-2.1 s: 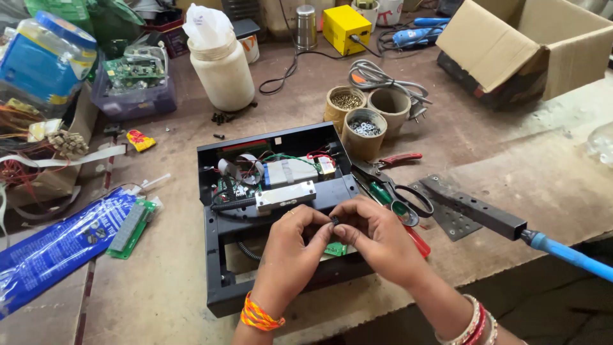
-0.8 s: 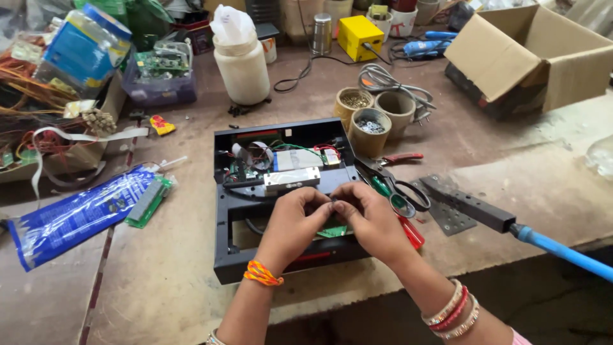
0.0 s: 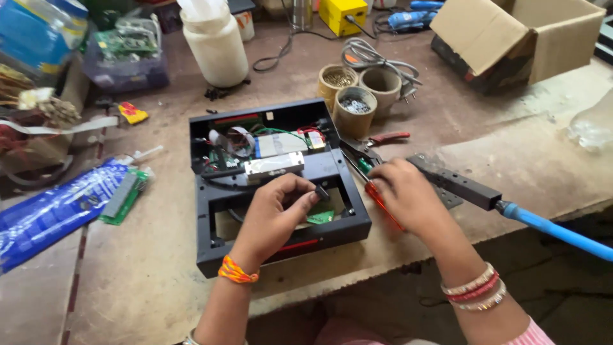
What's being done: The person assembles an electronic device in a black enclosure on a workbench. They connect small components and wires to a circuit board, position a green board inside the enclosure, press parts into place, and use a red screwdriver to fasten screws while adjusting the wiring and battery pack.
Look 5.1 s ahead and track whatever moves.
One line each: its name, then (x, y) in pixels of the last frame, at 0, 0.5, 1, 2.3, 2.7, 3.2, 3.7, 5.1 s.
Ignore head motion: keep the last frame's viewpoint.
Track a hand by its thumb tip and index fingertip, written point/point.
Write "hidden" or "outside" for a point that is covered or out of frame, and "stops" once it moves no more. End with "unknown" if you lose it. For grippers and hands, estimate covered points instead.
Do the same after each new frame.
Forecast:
black cable with connector: (322, 193) (324, 205) (325, 215) (328, 216) (328, 216) (329, 215) (326, 216) (304, 221)
red-handled screwdriver: (374, 193) (376, 190) (424, 204) (352, 145) (371, 141) (356, 143) (349, 148) (384, 199)
left hand: (316, 199)/(314, 197) (319, 206)/(320, 205) (319, 217)/(322, 220) (323, 220)/(306, 216) (323, 221)/(305, 218) (325, 221)/(308, 218) (325, 221)/(309, 215) (292, 225)/(282, 222)
right hand: (378, 183)/(374, 174) (375, 195)/(384, 182) (414, 193)/(417, 183) (332, 149)/(327, 169) (348, 142)/(342, 166) (339, 148)/(333, 168) (330, 156)/(327, 172) (384, 210)/(383, 184)

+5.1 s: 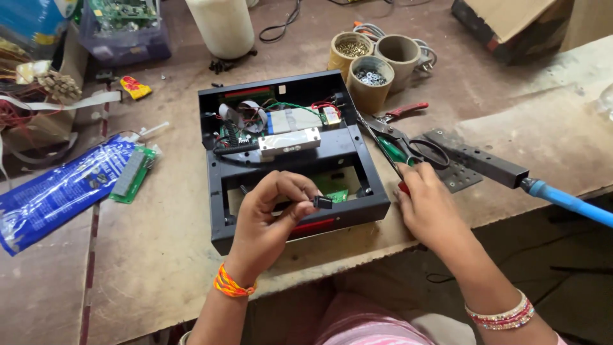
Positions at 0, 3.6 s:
black cable with connector: (323, 202) (249, 167)
left hand: (310, 207)/(301, 203) (272, 160)/(265, 148)
right hand: (400, 191)/(400, 163) (365, 147)/(347, 156)

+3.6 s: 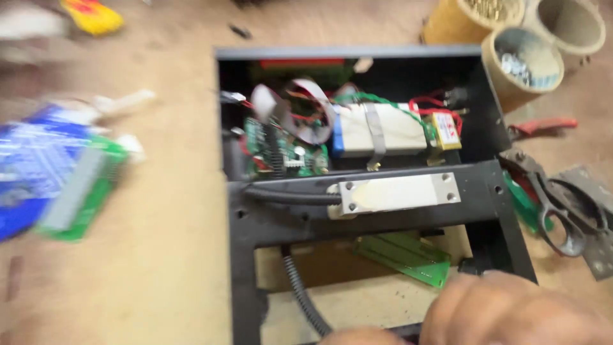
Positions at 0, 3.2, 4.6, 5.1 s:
black cable with connector: (306, 302) outside outside outside
green digit display board: (404, 257) (404, 257) (418, 284) (453, 306)
left hand: (371, 316)/(364, 300) outside (419, 333)/(424, 326) outside
right hand: outside/(541, 333) outside outside outside

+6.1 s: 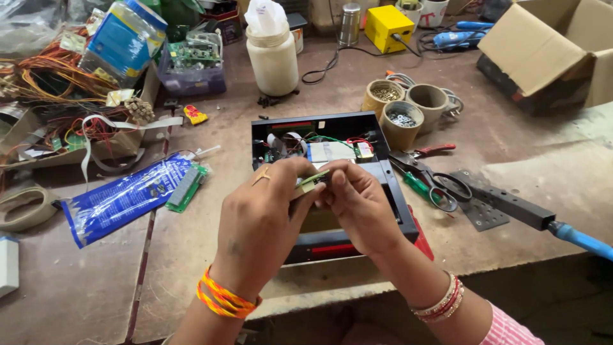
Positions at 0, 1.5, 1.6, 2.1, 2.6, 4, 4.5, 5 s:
black cable with connector: (326, 182) (311, 205) (312, 203) (314, 202) (323, 199) (335, 182) (341, 191) hidden
green digit display board: (311, 182) (290, 214) (290, 214) (299, 196) (309, 191) (313, 194) (329, 174) (332, 183)
left hand: (317, 188)/(304, 169) (296, 194)/(301, 197) (294, 192)/(301, 197) (303, 197)/(298, 192) (316, 195)/(307, 193) unknown
right hand: (337, 176)/(322, 175) (326, 203)/(322, 202) (327, 202)/(322, 200) (326, 203)/(322, 197) (332, 201)/(331, 199) (347, 187)/(344, 183) (345, 187)/(337, 176) (345, 189)/(335, 166)

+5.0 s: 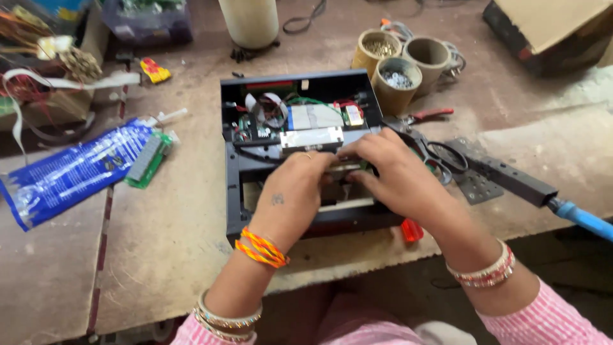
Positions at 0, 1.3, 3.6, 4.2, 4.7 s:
black cable with connector: hidden (266, 189) (285, 195) (267, 187) (274, 188)
green digit display board: (340, 168) (322, 206) stops
left hand: (322, 176)/(332, 164) (302, 237)/(294, 183) (118, 127)/(122, 109) (297, 223)/(289, 199) (309, 225)/(302, 202)
right hand: (356, 177)/(345, 151) (350, 203)/(343, 198) (347, 192)/(343, 188) (340, 189)/(337, 187) (341, 196)/(335, 195)

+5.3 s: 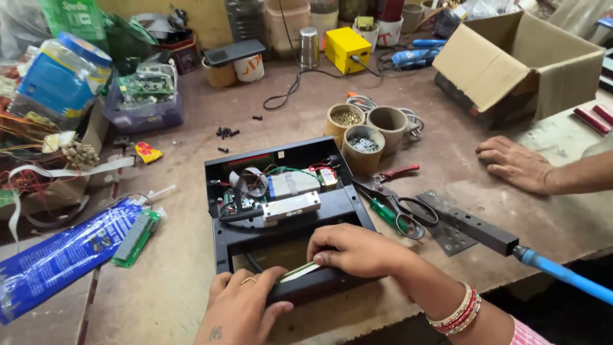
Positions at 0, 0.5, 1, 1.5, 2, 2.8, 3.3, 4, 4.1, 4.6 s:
black cable with connector: (253, 263) (252, 262) (250, 265) (249, 259) (325, 245) (280, 256) (253, 263) (249, 272) stops
green digit display board: (300, 272) (300, 272) (299, 272) (295, 266) (313, 227) (301, 259) (291, 270) (288, 277) stops
left hand: (287, 301)/(283, 266) (291, 303)/(282, 284) (290, 310)/(281, 274) (285, 305)/(271, 268) (269, 258)/(270, 243) (273, 249)/(269, 248) (269, 306)/(262, 282) (265, 304)/(262, 286) (267, 305)/(263, 288) (259, 305)/(260, 281)
right hand: (318, 261)/(314, 259) (317, 261)/(314, 258) (319, 261)/(315, 257) (321, 261)/(311, 260) (331, 222)/(323, 217) (320, 253)/(312, 251) (319, 261)/(308, 260) (310, 270)/(300, 273) (317, 271)/(297, 273) (318, 275)/(312, 277)

